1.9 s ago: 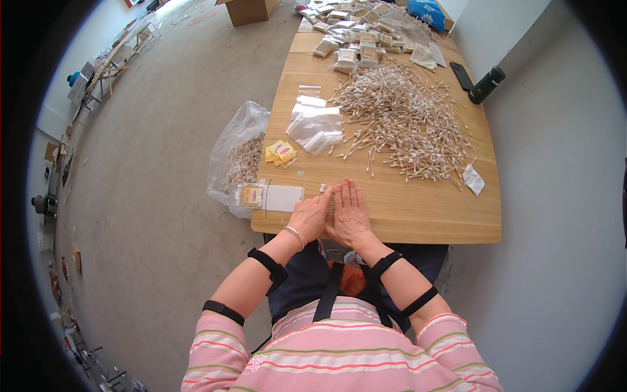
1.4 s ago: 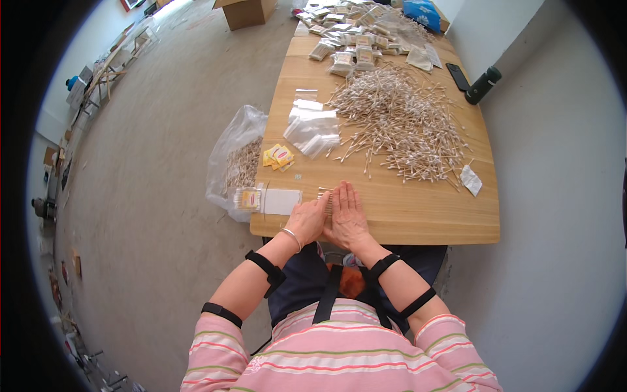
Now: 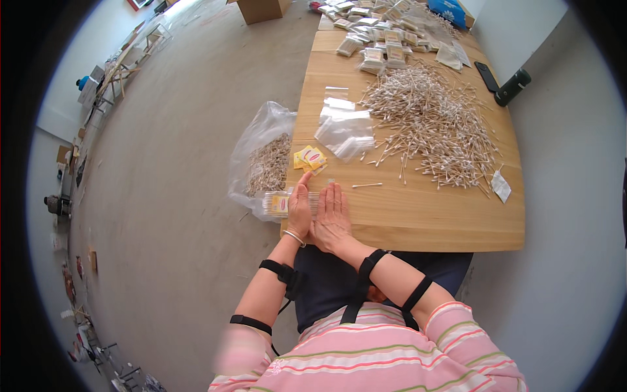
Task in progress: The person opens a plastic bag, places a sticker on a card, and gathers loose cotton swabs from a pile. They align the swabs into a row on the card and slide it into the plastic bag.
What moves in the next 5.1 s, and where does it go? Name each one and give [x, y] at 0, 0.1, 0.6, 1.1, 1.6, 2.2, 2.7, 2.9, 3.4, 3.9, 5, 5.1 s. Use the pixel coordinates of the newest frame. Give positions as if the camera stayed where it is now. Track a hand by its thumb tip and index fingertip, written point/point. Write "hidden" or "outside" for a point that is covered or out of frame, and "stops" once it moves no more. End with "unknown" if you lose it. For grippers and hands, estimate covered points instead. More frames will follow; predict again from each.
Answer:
row of cotton swabs: [315, 204] [315, 204] [311, 205] [304, 206] [298, 205] [293, 205] [275, 204] stops
bunch of cotton swabs: hidden hidden hidden hidden hidden hidden hidden hidden [396, 149] [387, 184] stops
left hand: [301, 183]/[310, 174] [299, 184]/[309, 174] [299, 184]/[309, 175] [275, 189]/[268, 176] [274, 189]/[278, 202] [263, 187]/[272, 185] [265, 190]/[279, 180] [271, 188]/[283, 179] [268, 188]/[261, 178] [371, 200]/[372, 196] stops
right hand: [311, 221]/[327, 189] [310, 222]/[325, 189] [308, 223]/[325, 189] [302, 225]/[320, 190] [296, 224]/[313, 189] [300, 201]/[321, 175] [289, 196]/[301, 174] [284, 195]/[297, 174] [378, 151]/[388, 138] [389, 206]/[387, 195] [408, 186]/[410, 183] [408, 186]/[410, 183]

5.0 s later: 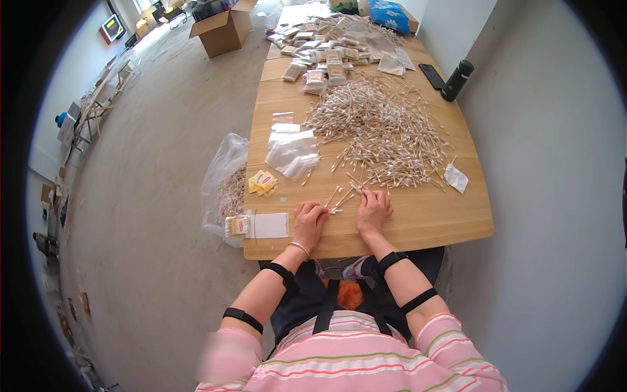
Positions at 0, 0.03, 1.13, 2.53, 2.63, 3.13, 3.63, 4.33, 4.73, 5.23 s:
bunch of cotton swabs: [342, 199] [342, 199] [326, 206] stops
single cotton swab: hidden hidden hidden [313, 197] [313, 197] [307, 192] [254, 186] hidden hidden hidden
left hand: [327, 215]/[326, 212] [327, 215]/[326, 212] [322, 214]/[320, 205] [307, 209]/[308, 203] [305, 206]/[306, 201] [305, 209]/[303, 206] [253, 186]/[253, 184] [309, 223]/[308, 222] [282, 208]/[283, 203] [297, 204]/[292, 198]
right hand: [361, 195]/[362, 192] [360, 195]/[362, 191] [325, 210]/[323, 200] [338, 216]/[333, 202] [338, 216]/[333, 202] [342, 214]/[338, 204] [347, 211]/[344, 194] [337, 222]/[340, 201] [339, 221]/[339, 213] [338, 221]/[338, 211]

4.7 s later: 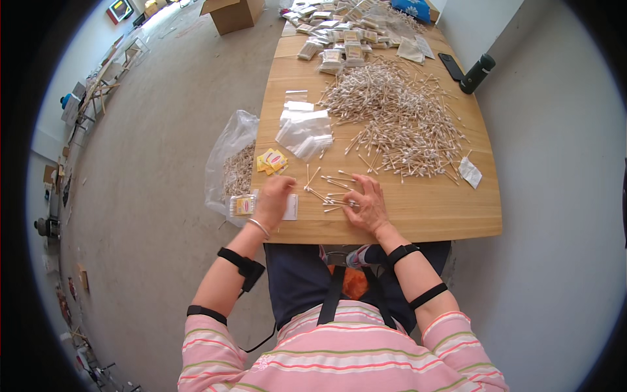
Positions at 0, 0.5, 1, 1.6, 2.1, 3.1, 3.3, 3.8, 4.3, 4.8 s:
left hand: [289, 189]/[291, 185] [306, 186]/[301, 179] [305, 197]/[306, 192] [310, 205]/[308, 201] [338, 196]/[334, 191] [339, 207]/[339, 202] [337, 201]/[335, 191] [335, 202]/[333, 196] [326, 202]/[323, 178] [316, 194]/[317, 176]
right hand: [348, 207]/[349, 198] [347, 207]/[348, 196] [348, 204]/[350, 200] [358, 206]/[359, 203] [344, 212]/[345, 208] [365, 180]/[361, 178] [354, 184]/[351, 184] [373, 185]/[371, 184] [337, 207]/[345, 183] [324, 223]/[335, 189]

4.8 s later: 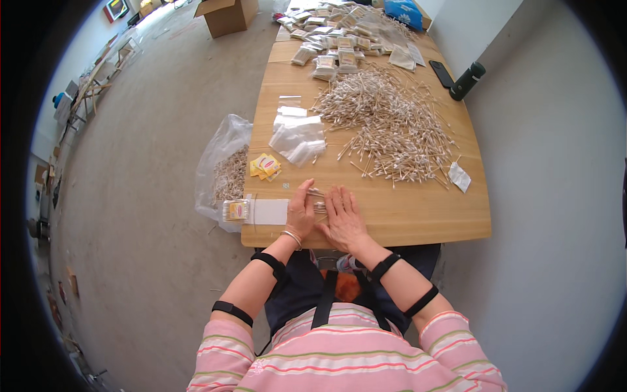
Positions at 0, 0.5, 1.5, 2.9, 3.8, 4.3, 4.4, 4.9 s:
left hand: [310, 200]/[311, 181] [316, 218]/[311, 194] [302, 196]/[300, 176] [300, 186]/[303, 175] [301, 184]/[310, 174] [296, 184]/[304, 173] [296, 182]/[304, 171] [306, 186]/[313, 175]
right hand: [317, 228]/[329, 195] [333, 206]/[332, 188] [311, 219]/[324, 184] [330, 203]/[333, 174] [313, 226]/[323, 190] [317, 214]/[326, 178] [318, 214]/[325, 179] [335, 189]/[341, 171]

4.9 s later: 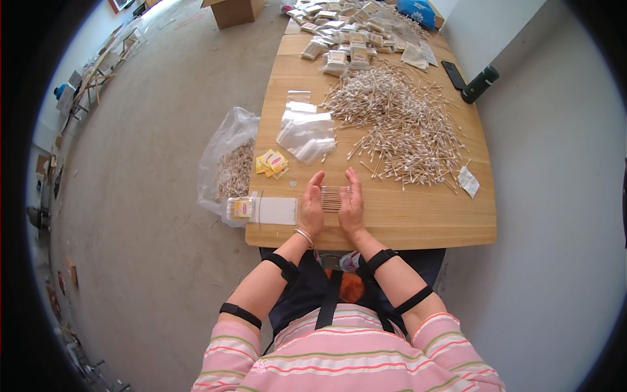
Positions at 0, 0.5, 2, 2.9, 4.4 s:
right hand: [343, 189]/[349, 171] [345, 193]/[347, 176] [343, 195]/[354, 172] [318, 228]/[335, 192] [323, 232]/[336, 192]

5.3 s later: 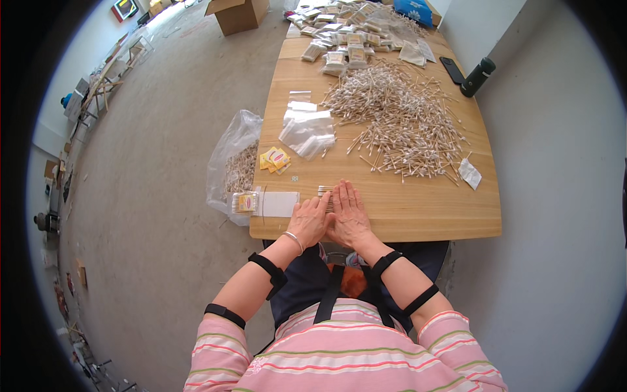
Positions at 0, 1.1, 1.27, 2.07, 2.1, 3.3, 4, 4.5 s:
bunch of cotton swabs: [328, 199] [300, 204] [299, 203] [282, 204] [282, 204] [266, 204] [263, 203] [255, 202]
left hand: [330, 217]/[327, 191] [286, 189]/[288, 177] [281, 191]/[284, 179] [269, 186]/[274, 175] [269, 187]/[274, 176] [242, 191]/[252, 186] stops
right hand: [327, 221]/[338, 186] [296, 222]/[310, 190] [293, 221]/[308, 190] [278, 222]/[290, 190] [279, 223]/[291, 191] [262, 228]/[273, 196] [260, 225]/[271, 193] [255, 196]/[267, 172]

